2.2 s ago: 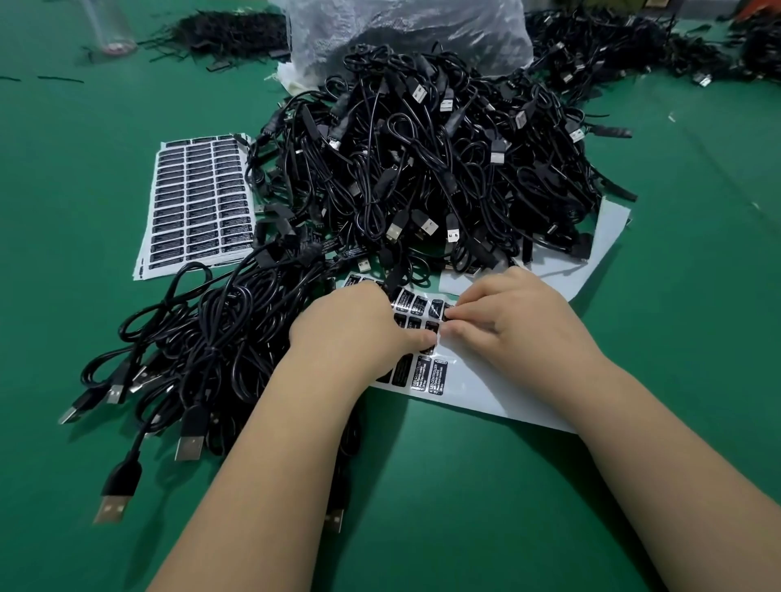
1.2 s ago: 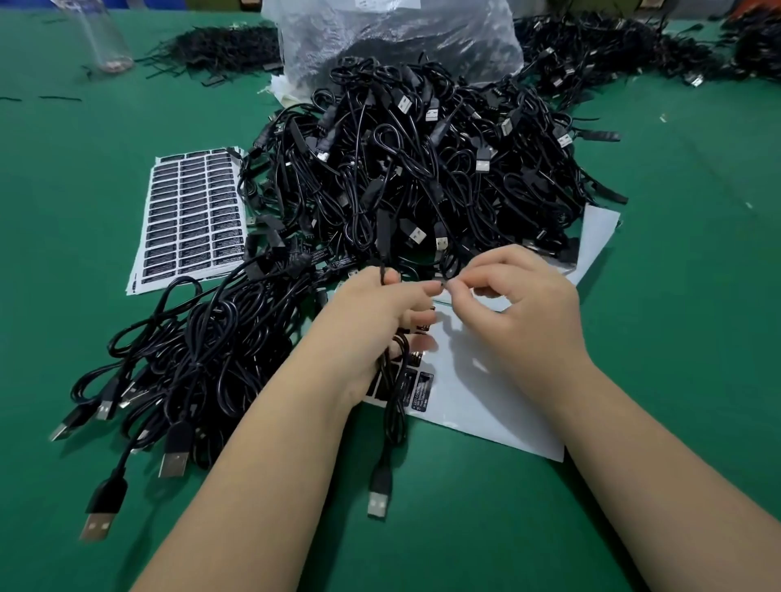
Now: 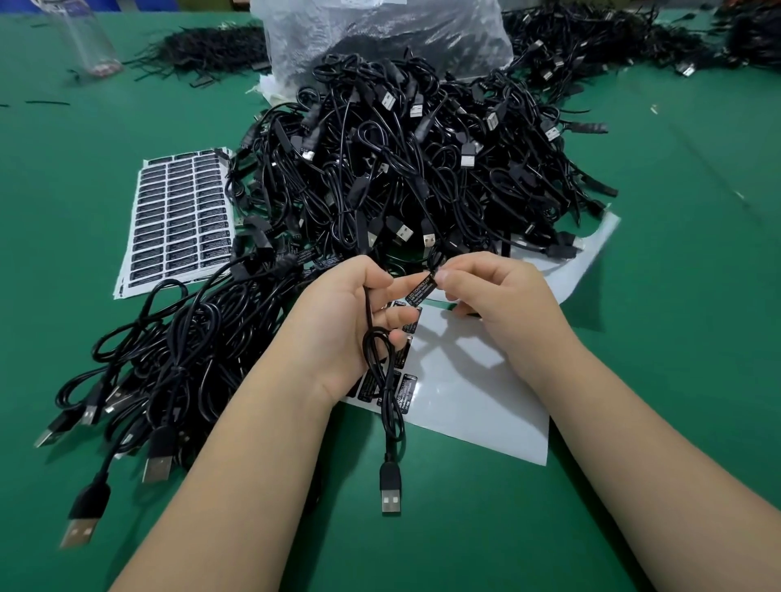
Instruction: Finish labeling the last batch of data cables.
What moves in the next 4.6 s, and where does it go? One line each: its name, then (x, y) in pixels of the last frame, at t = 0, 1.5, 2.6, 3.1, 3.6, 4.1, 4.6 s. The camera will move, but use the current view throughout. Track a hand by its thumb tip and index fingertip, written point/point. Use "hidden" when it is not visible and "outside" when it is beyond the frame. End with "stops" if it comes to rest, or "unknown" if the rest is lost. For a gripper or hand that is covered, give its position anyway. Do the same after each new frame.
black bundled USB cable: (384, 372) (362, 379) (363, 382) (371, 393) (375, 392) (365, 397) (360, 402)
small black printed label: (421, 290) (438, 267) (440, 276) (435, 282) (434, 271) (440, 279) (459, 271)
left hand: (390, 284)/(395, 284) (424, 283)/(424, 297) (425, 278)/(438, 297) (424, 284)/(436, 305) (417, 283)/(432, 297) (420, 278)/(443, 285) (426, 294)/(453, 293)
right hand: (433, 274)/(433, 284) (451, 251)/(444, 259) (445, 263)/(441, 261) (444, 268)/(444, 271) (454, 251)/(502, 255) (450, 252)/(445, 255) (424, 270)/(441, 258)

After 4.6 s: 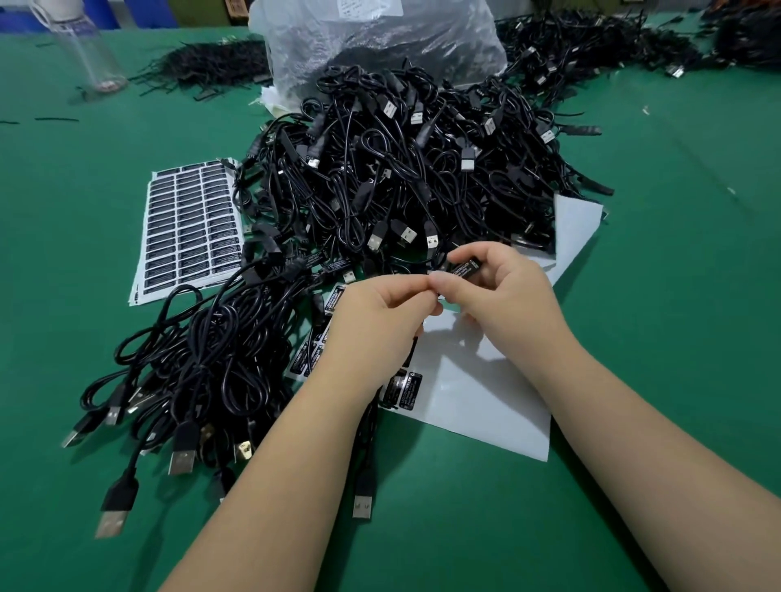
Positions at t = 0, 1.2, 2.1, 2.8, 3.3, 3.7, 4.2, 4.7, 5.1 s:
partly used white sheet of black labels: (426, 369) (426, 369) (435, 360) (434, 345) (431, 353) stops
small black printed label: (464, 269) (430, 266) hidden hidden hidden hidden hidden hidden hidden
small black printed label: hidden hidden hidden (424, 307) (423, 308) (424, 306) (433, 272) stops
left hand: (432, 292)/(459, 289) (396, 278)/(419, 271) (444, 379)/(402, 281) (423, 332)/(406, 286) (424, 335)/(410, 290) (425, 337)/(407, 287) (420, 289)/(439, 274) (416, 285)/(434, 274) (400, 310)/(401, 330)
right hand: (430, 269)/(445, 257) (457, 253)/(442, 238) (454, 265)/(438, 267) (415, 312)/(411, 295) (420, 300)/(414, 304) (427, 293)/(424, 306) (440, 269)/(434, 271) (443, 259)/(436, 263) (441, 261)/(434, 270)

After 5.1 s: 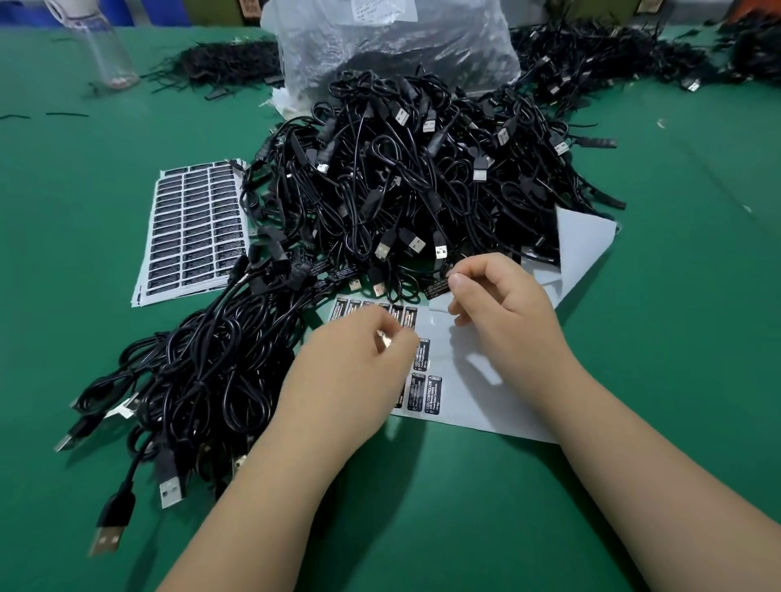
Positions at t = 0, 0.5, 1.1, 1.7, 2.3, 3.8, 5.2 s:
black bundled USB cable: hidden hidden hidden (357, 165) (365, 191) (404, 284) (360, 402)
small black printed label: (438, 288) (438, 272) (446, 278) (443, 278) (434, 277) (438, 225) (462, 233)
left hand: (406, 323)/(406, 343) (327, 419)/(382, 373) (334, 111)/(323, 96) (343, 57)/(341, 104) (357, 89)/(356, 84) (385, 266)/(385, 242) (426, 288)/(416, 264)
right hand: (449, 274)/(442, 283) (433, 283)/(442, 268) (433, 289)/(434, 282) (435, 288)/(436, 278) (434, 288)/(436, 275) (408, 336)/(441, 224) (472, 251)/(469, 231)

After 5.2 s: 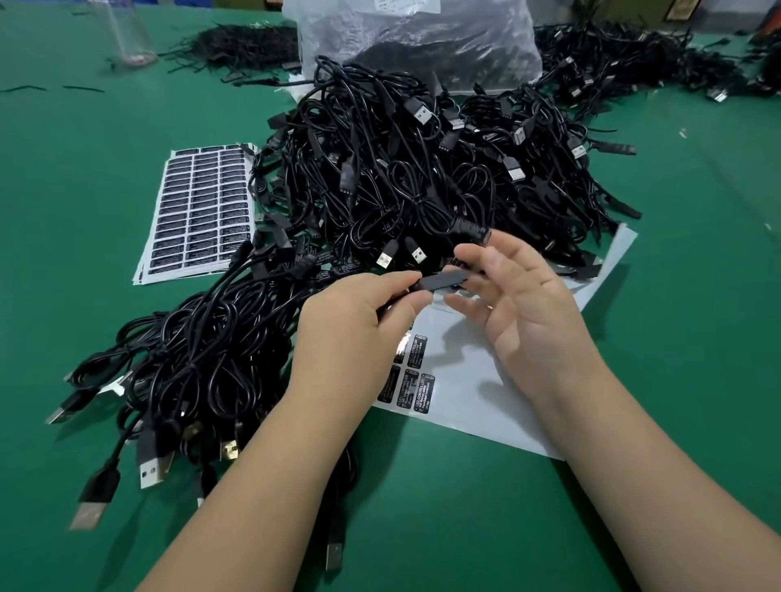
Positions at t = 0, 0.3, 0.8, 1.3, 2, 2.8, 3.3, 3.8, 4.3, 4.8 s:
black bundled USB cable: (354, 397) (356, 401) (354, 404) (355, 405) (350, 420) (352, 420) (351, 419) (352, 420) (352, 419) (289, 444)
small black printed label: (470, 232) (434, 286) (435, 289) (431, 290) (436, 300) (438, 292) (445, 285) (449, 286) (453, 274) hidden
left hand: (429, 286)/(421, 261) (427, 293)/(417, 267) (425, 295)/(418, 270) (424, 296)/(420, 273) (426, 290)/(443, 298) (434, 289)/(453, 295) (435, 290)/(454, 271) (441, 300)/(442, 272) (424, 289)/(429, 315) (266, 266)/(263, 262)
right hand: (479, 251)/(477, 231) (442, 280)/(439, 284) (443, 276)/(450, 291) (440, 276)/(446, 291) (439, 287)/(444, 298) (437, 279)/(451, 291) (452, 261)/(448, 268) (462, 261)/(456, 262) (490, 252)/(475, 247) (448, 284)/(442, 285)

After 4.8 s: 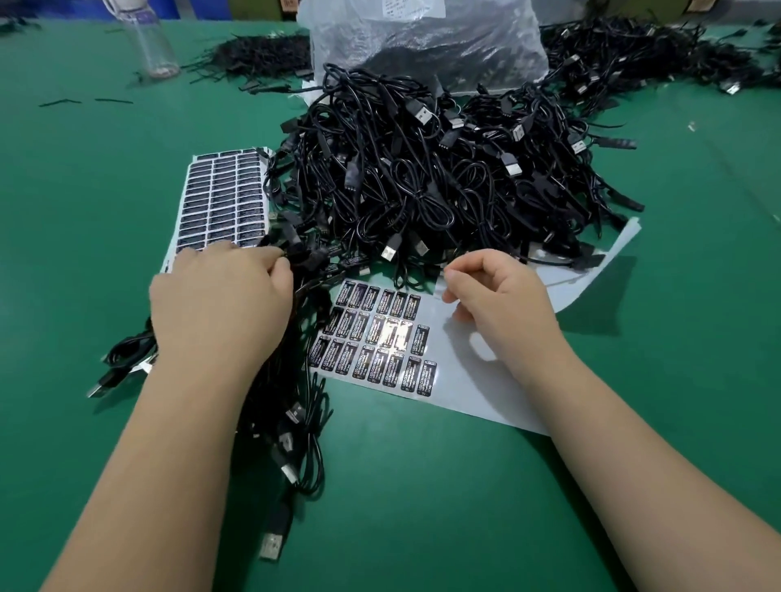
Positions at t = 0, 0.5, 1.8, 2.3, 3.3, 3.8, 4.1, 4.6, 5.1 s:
black bundled USB cable: hidden hidden hidden hidden hidden hidden (307, 209) (384, 360) (391, 356)
partly used white sheet of black labels: (438, 353) (438, 343) (428, 357) (421, 353) (437, 344) stops
small black printed label: (411, 308) (411, 308) (411, 308) (412, 301) (436, 278) (435, 278) (454, 271) (470, 219) (477, 215)
left hand: (278, 256)/(275, 254) (431, 330)/(408, 273) (427, 343)/(417, 306) (425, 337)/(425, 297) (320, 171)/(358, 135) unknown
right hand: (447, 274)/(441, 274) (447, 277)/(437, 276) (415, 329)/(409, 307) (418, 314)/(406, 303) (448, 280)/(442, 280) (445, 281)/(442, 280) (463, 278)/(443, 274) (470, 264)/(474, 230) (477, 253)/(486, 227)

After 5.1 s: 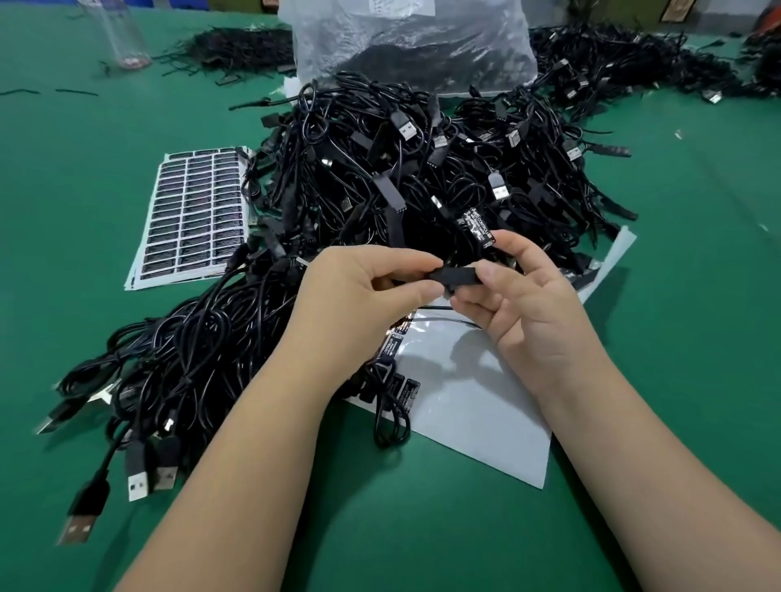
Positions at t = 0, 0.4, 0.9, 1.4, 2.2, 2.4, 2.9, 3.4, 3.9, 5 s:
small black printed label: (477, 227) (451, 283) (443, 289) (441, 291) (435, 297) (439, 295) (440, 283) (446, 275) (450, 281) (449, 282)
left hand: (440, 284)/(456, 259) (435, 289)/(453, 266) (438, 294)/(451, 271) (438, 297)/(450, 277) (424, 293)/(446, 292) (419, 287)/(440, 284) (417, 271)/(438, 272) (434, 296)/(441, 271) (445, 300)/(448, 280) (430, 298)/(453, 285)
right hand: (477, 268)/(485, 240) (457, 283)/(444, 282) (445, 288)/(450, 295) (444, 289)/(448, 294) (435, 294)/(446, 299) (450, 279)/(467, 262) (429, 297)/(437, 257) (449, 277)/(450, 272) (457, 272)/(457, 279) (458, 265)/(454, 276)

